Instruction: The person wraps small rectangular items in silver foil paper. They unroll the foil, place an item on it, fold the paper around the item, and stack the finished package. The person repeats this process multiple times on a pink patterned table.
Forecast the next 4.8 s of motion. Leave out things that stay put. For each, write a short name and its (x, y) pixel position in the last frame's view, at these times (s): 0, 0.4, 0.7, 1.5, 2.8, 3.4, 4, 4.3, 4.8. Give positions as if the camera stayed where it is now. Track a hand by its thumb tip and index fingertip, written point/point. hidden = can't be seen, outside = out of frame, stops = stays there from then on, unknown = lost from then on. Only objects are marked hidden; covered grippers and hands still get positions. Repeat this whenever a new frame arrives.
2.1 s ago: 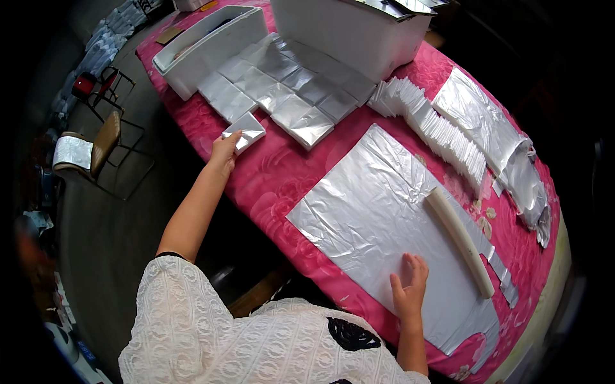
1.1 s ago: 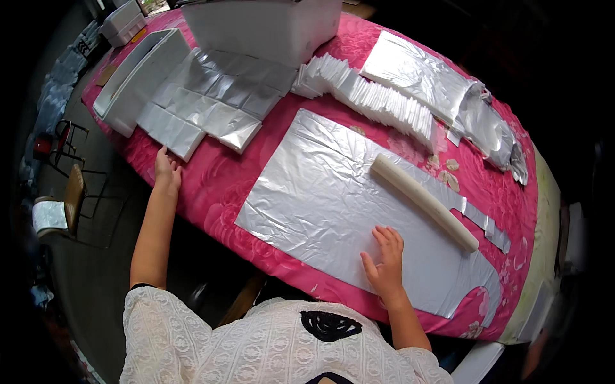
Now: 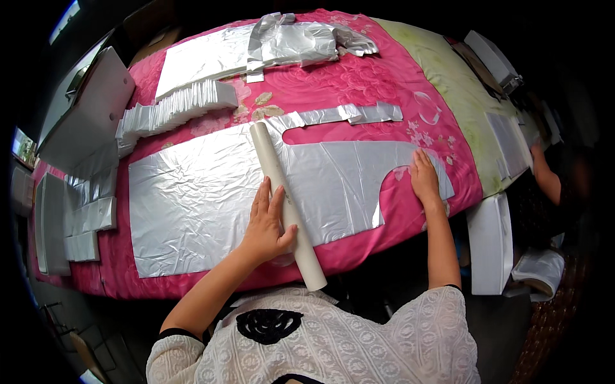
thin silvery plastic sheet: (279, 192) (283, 189) (286, 188) (273, 191) (259, 199) (254, 197) (251, 193) (243, 195) (235, 195)
left hand: (293, 228)/(280, 186) (295, 228)/(285, 186) (300, 228)/(280, 185) (289, 218)/(296, 217) (283, 219)/(275, 186) (281, 221)/(271, 188) (288, 219)/(278, 187) (288, 219)/(278, 184) (245, 228)/(217, 186)
right hand: (412, 164)/(415, 152) (413, 162)/(415, 159) (416, 164)/(423, 155) (277, 248)/(281, 225) (301, 277)/(325, 273) (339, 96)/(329, 94) (164, 198)/(169, 166) (156, 273)/(142, 236) (286, 238)/(275, 208)

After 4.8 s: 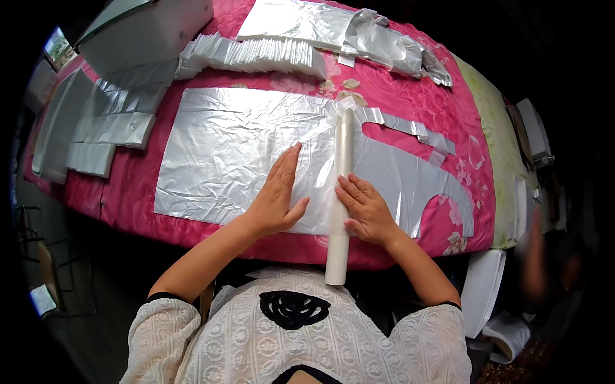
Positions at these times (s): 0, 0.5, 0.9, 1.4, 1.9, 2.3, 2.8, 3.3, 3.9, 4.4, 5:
white plastic rolling tube: (342, 194) (195, 172) (183, 175) (253, 159) (257, 233) (255, 236) (240, 273) (302, 201) (301, 199) (378, 157) (318, 119)
thin silvery plastic sheet: (264, 161) (198, 149) (183, 147) (262, 128) (275, 206) (273, 210) (362, 164) (313, 172) (310, 167) (307, 173) (306, 181)
left hand: (303, 198)/(296, 147) (167, 244)/(164, 227) (193, 245)/(183, 229) (229, 217)/(243, 213) (233, 276)/(249, 274) (235, 283)/(248, 273) (202, 308)/(214, 295) (278, 232)/(299, 214) (309, 271)/(311, 230) (299, 265)/(312, 220) (293, 264)/(313, 239)
right hand: (341, 222)/(338, 190) (205, 193)/(198, 173) (167, 183)/(169, 149) (232, 147)/(246, 136) (339, 123)/(338, 123) (308, 159)/(313, 165) (410, 127)/(409, 131) (342, 120)/(343, 123) (314, 212)/(314, 190) (384, 177)/(394, 157) (327, 132)/(328, 110)

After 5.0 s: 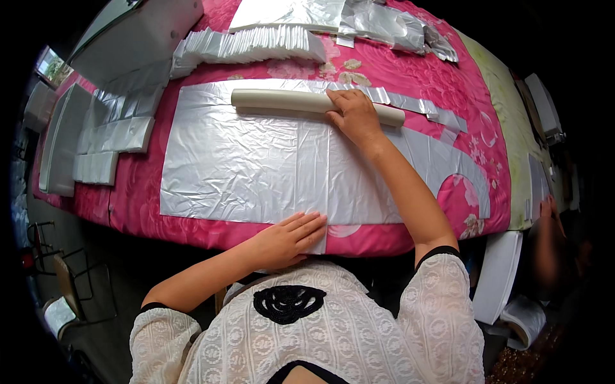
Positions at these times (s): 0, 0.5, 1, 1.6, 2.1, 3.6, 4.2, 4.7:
thin silvery plastic sheet: (312, 168) (312, 183) (312, 189) (313, 167) (313, 161) (310, 170) (309, 170) (324, 119)
left hand: (305, 254)/(324, 228) (298, 253)/(310, 236) (292, 205)/(306, 181) (319, 208)/(311, 168) (304, 193)/(306, 180) (308, 191)/(304, 154) (321, 203)/(299, 153) (241, 260)/(249, 258)
right hand: (331, 116)/(329, 92) (326, 221)/(308, 201) (330, 195)/(321, 186) (322, 173)/(331, 165) (332, 170)/(318, 151) (316, 172)/(326, 184) (326, 181)/(331, 161) (225, 257)/(223, 219)

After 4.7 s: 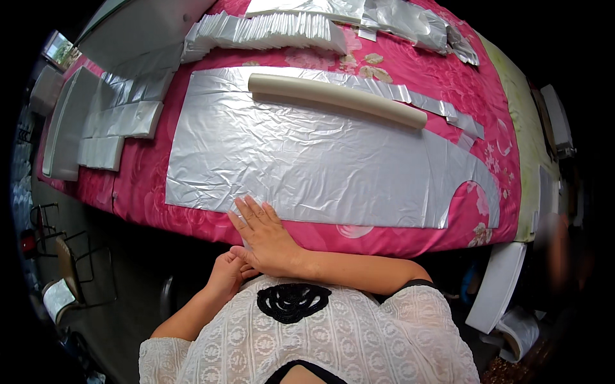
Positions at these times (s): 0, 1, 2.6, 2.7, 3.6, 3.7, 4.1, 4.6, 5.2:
white plastic rolling tube: (339, 95) (339, 95) (339, 95) (339, 95) (372, 182) (372, 183) (367, 182) stops
thin silvery plastic sheet: (343, 114) (363, 50) stops
thin silvery plastic sheet: (312, 149) (312, 149) (342, 150) (341, 150) (327, 148) (324, 149) (321, 149) (323, 147) (325, 144)
left hand: (248, 252)/(255, 251) (258, 236)/(258, 215) (357, 178)/(355, 181) (344, 175)/(343, 178) (321, 169)/(341, 141) (349, 191)/(362, 157) (354, 198)/(356, 162) stops
right hand: (231, 250)/(231, 210) (353, 61)/(374, 59) (344, 226)/(350, 212) (341, 232)/(349, 216) (357, 259)/(368, 261) (358, 260)/(369, 263) (369, 180)/(377, 190) (444, 83)/(436, 79) (460, 60)/(466, 52)

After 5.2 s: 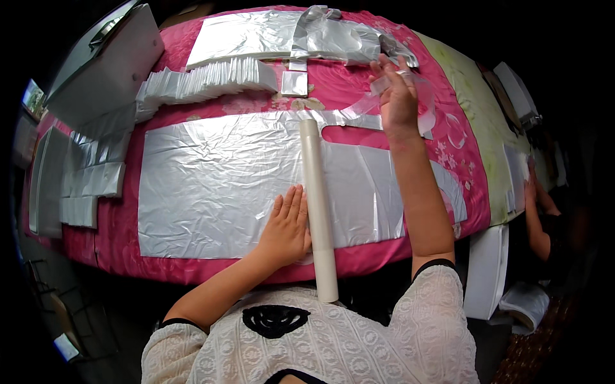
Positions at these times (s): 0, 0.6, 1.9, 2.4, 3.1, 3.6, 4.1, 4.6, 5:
white plastic rolling tube: (319, 209) (319, 209) (319, 209) (319, 209) (308, 210) (317, 209) (309, 210) (195, 211) (168, 201)
thin silvery plastic sheet: (269, 182) (234, 184) (266, 184) (269, 185) (218, 191) (222, 190) (225, 188) (186, 186) (163, 177)
left hand: (307, 229)/(303, 194) (287, 228)/(283, 198) (216, 209)/(208, 185) (254, 181)/(247, 156) (115, 212)/(112, 190) (285, 225)/(285, 197) (277, 230)/(279, 196) (157, 261)/(151, 241) (174, 276)/(156, 256)
right hand: (385, 71)/(395, 60) (167, 216)/(163, 165) (377, 188)/(385, 171) (335, 218)/(333, 201) (310, 255)/(300, 228) (325, 258)/(316, 224) (313, 263)/(299, 228) (197, 247)/(183, 226) (156, 233)/(148, 211)

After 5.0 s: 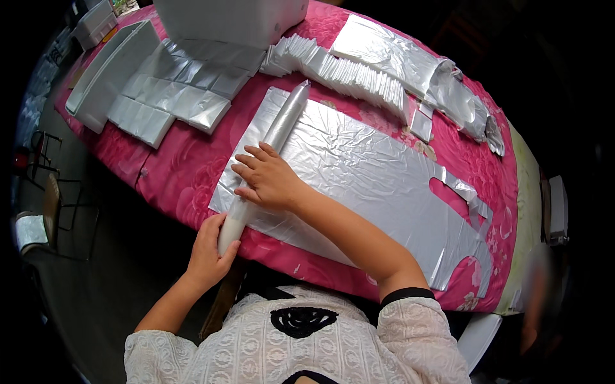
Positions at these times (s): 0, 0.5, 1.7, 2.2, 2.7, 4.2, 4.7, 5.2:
white plastic rolling tube: (259, 166) (304, 198) (375, 232) (375, 232) (374, 232) (378, 234) (287, 186) (269, 181)
thin silvery plastic sheet: (272, 142) (312, 172) (328, 188) (328, 187) (330, 187) (326, 187) (298, 160) (280, 151)
left hand: (235, 244)/(224, 215) (246, 230)/(244, 201) (322, 199)/(327, 172) (335, 161)/(348, 147) (336, 144)/(342, 140) (279, 211)/(290, 201) (228, 233)/(230, 216) (239, 272)/(248, 245)
right hand: (236, 193)/(235, 165) (296, 236)/(295, 199) (356, 264)/(356, 244) (356, 263)/(357, 244) (356, 263)/(353, 242) (381, 265)/(380, 233) (273, 211)/(266, 188) (263, 153)/(289, 131)

